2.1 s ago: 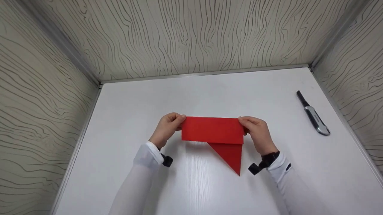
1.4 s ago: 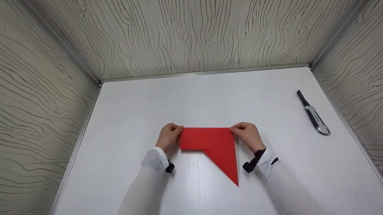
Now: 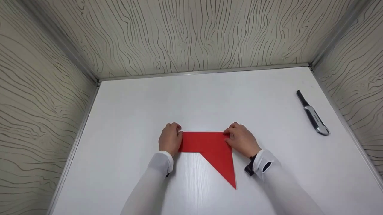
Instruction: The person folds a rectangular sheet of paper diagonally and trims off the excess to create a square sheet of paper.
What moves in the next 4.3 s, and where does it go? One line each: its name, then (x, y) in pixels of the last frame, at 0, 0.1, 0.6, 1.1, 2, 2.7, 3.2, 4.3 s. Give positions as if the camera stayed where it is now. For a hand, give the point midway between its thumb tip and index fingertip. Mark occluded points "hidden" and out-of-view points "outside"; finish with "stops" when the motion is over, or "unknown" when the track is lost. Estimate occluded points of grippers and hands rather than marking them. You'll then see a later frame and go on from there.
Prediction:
silver and black utility knife: (312, 115) (312, 115) (312, 115) (312, 115) (312, 115) (311, 114) (293, 115) (252, 129)
left hand: (188, 136) (194, 138) (218, 159) (215, 158) (213, 155) stops
right hand: (229, 142) (229, 142) (229, 142) (223, 145) (269, 121) (312, 123) (294, 124) (254, 143)

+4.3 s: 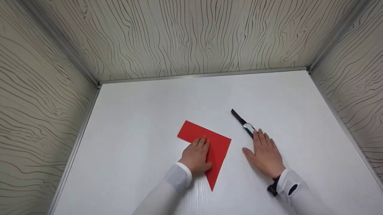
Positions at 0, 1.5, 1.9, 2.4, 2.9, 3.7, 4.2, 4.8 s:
red folded paper: (213, 146) (215, 146) (215, 148) (214, 147) (213, 147) (216, 144) (215, 144) (208, 133)
silver and black utility knife: (252, 131) (253, 132) (254, 134) (260, 139) (251, 146) (250, 143) (248, 147) (244, 152)
left hand: (214, 157) (217, 152) (216, 152) (214, 151) (214, 152) (220, 150) (218, 150) (218, 147)
right hand: (254, 145) (258, 138) (261, 140) (267, 146) (260, 150) (257, 148) (253, 152) (249, 159)

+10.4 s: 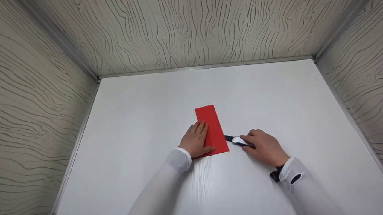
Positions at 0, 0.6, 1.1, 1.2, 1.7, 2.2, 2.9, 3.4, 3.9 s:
silver and black utility knife: (242, 141) (242, 141) (247, 139) (247, 139) (243, 139) (240, 139) (239, 138) (244, 136) (246, 135)

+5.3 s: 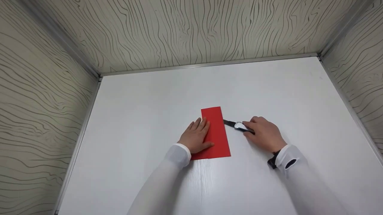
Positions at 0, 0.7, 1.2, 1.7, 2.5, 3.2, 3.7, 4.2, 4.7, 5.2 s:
silver and black utility knife: (243, 128) (245, 127) (238, 124) (239, 123) (243, 123) (241, 122) (237, 119) (245, 117) (266, 116) (280, 118)
right hand: (249, 133) (250, 133) (244, 130) (245, 129) (249, 128) (246, 128) (242, 125) (250, 123) (271, 123) (286, 125)

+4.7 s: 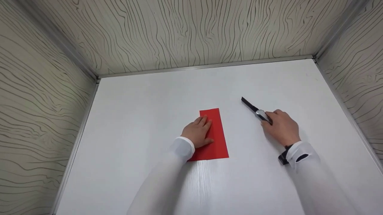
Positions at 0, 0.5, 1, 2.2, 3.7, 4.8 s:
red folded paper: (214, 134) (214, 134) (214, 134) (210, 138) (199, 137) (212, 140)
red rectangular paper strip: (215, 133) (215, 133) (215, 133) (211, 133) (212, 131) (245, 130)
silver and black utility knife: (264, 117) (277, 119) stops
right hand: (269, 124) (283, 126) (283, 126) (218, 147) (209, 147) (241, 144)

